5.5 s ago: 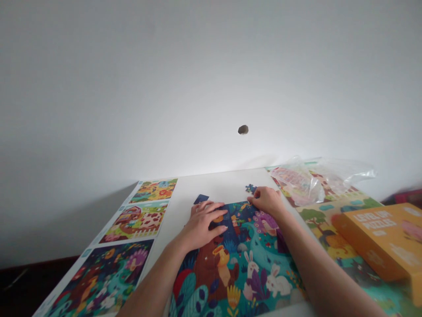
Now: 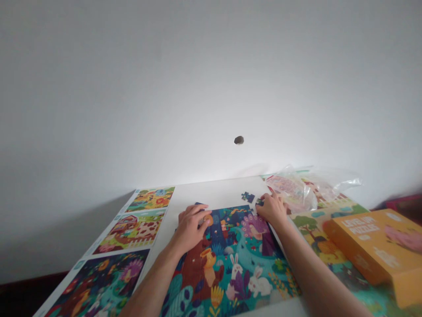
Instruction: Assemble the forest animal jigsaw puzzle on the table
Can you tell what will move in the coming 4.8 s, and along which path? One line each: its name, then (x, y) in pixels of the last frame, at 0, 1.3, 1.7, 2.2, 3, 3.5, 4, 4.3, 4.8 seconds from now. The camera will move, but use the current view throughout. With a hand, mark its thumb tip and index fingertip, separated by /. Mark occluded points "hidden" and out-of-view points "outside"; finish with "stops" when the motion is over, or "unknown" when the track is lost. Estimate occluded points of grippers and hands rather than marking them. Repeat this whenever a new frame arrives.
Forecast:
dark blue corner puzzle piece: (198, 204) (200, 206) (200, 206) (200, 206) (194, 213) (196, 213) (195, 208) (195, 208) (190, 205)
dark teal corner puzzle piece: (260, 203) (255, 204) (255, 205) (258, 203) (257, 201) (253, 198) (260, 194) (260, 194) (263, 191)
left hand: (207, 220)/(212, 214) (202, 216)/(205, 209) (202, 216)/(205, 210) (202, 216)/(205, 210) (192, 216)/(197, 206) (193, 207)/(193, 204) (190, 206)/(188, 208) (187, 208)/(186, 209) (181, 205)/(184, 201)
right hand: (261, 205)/(263, 198) (260, 198)/(256, 196) (261, 203)/(258, 201) (257, 205)/(256, 202) (254, 197)/(252, 197) (248, 200)/(246, 197) (261, 193)/(261, 191) (259, 193)/(259, 194) (264, 192)/(261, 187)

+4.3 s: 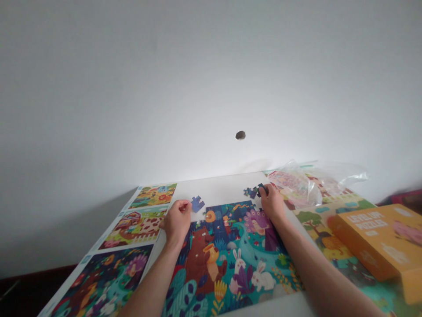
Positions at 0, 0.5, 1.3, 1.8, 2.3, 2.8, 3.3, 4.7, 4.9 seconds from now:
dark blue patterned puzzle piece: (250, 193) (250, 193) (250, 193) (250, 193) (250, 193) (250, 192) (253, 192) (202, 212) (201, 213)
dark blue corner puzzle piece: (196, 204) (191, 202) (200, 206) (187, 209) (185, 206) (191, 205) (192, 209) stops
dark teal corner puzzle piece: (262, 189) (265, 187) (263, 191) (253, 191) (263, 194) hidden hidden (266, 213) (266, 213)
left hand: (189, 204)/(188, 205) (183, 201)/(186, 197) (204, 207)/(205, 199) (180, 207)/(184, 198) (178, 205)/(181, 197) (184, 203)/(188, 196) (186, 206)/(188, 197) (196, 210)/(196, 208) (195, 210)/(195, 209)
right hand: (262, 188)/(261, 190) (267, 187)/(263, 183) (260, 190)/(258, 187) (255, 192)/(253, 189) (259, 190)/(260, 194) (252, 196)/(256, 192) (254, 194)/(256, 196) (231, 218)/(231, 218) (231, 217)/(231, 217)

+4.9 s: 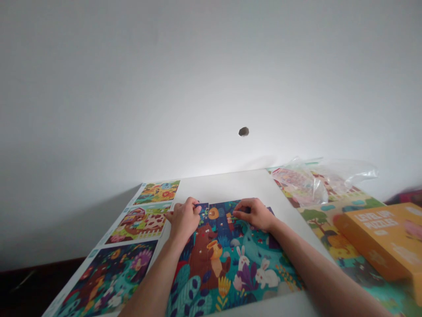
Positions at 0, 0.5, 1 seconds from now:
dark blue corner puzzle piece: (196, 205) (191, 197) (190, 198)

